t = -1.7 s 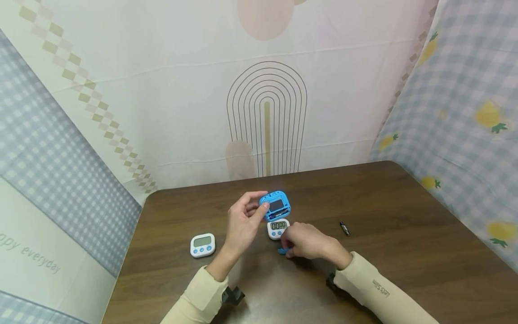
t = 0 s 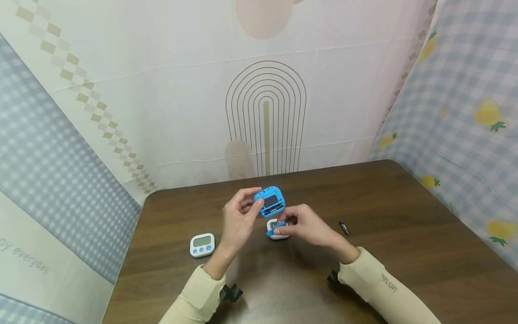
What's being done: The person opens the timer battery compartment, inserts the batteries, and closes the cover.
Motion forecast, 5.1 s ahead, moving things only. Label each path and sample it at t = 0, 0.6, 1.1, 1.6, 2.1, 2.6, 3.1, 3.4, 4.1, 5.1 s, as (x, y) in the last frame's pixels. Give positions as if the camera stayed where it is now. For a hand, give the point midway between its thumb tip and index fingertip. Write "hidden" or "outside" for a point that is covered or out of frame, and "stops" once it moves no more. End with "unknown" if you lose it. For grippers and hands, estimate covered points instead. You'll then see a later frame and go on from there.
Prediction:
blue battery cover: (273, 230) (274, 223) (274, 218) stops
right hand: (277, 229) (280, 222) (281, 218) (283, 210) (283, 207) (281, 206) (281, 206) stops

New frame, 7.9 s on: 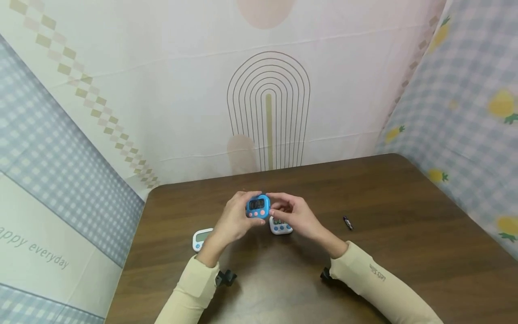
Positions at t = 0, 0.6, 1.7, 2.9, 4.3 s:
blue digital timer: (258, 207) (258, 215) (257, 223) (259, 229) (256, 230)
left hand: (265, 206) (263, 215) (262, 224) (262, 229) (247, 230)
right hand: (270, 204) (268, 214) (267, 224) (266, 232) (269, 227)

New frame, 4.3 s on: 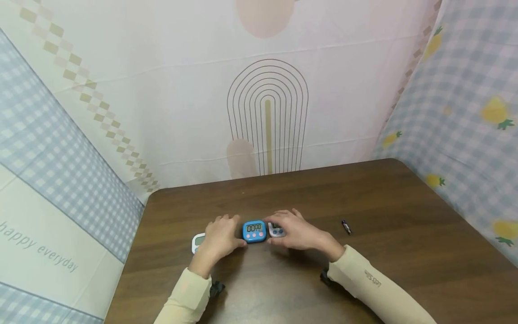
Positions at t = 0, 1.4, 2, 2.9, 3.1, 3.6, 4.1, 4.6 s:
white digital timer: (198, 242) (230, 229) (244, 216) (263, 212) (265, 210) stops
left hand: (246, 233) (239, 228) (255, 216) (264, 215) (265, 214) (264, 209) stops
right hand: (267, 230) (272, 223) (269, 220) (269, 207) stops

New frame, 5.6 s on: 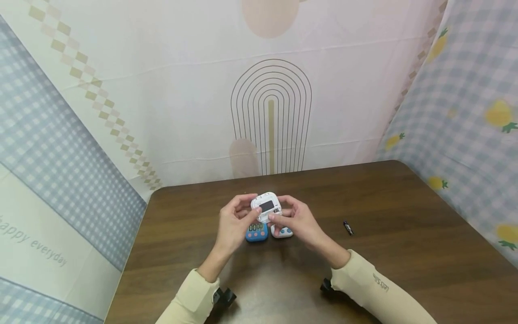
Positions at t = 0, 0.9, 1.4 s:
white battery cover: (265, 218) (247, 303) (247, 303)
right hand: (271, 209) (275, 218) (285, 216)

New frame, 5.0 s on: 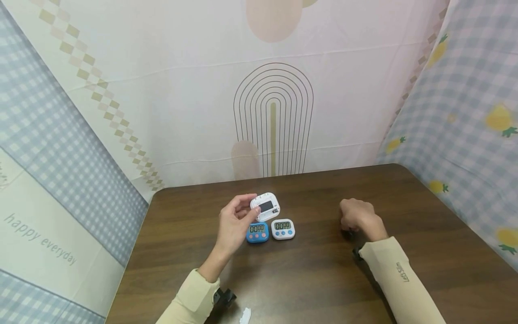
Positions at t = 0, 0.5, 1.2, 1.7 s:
right hand: (349, 225) (333, 220) (311, 207) (302, 209)

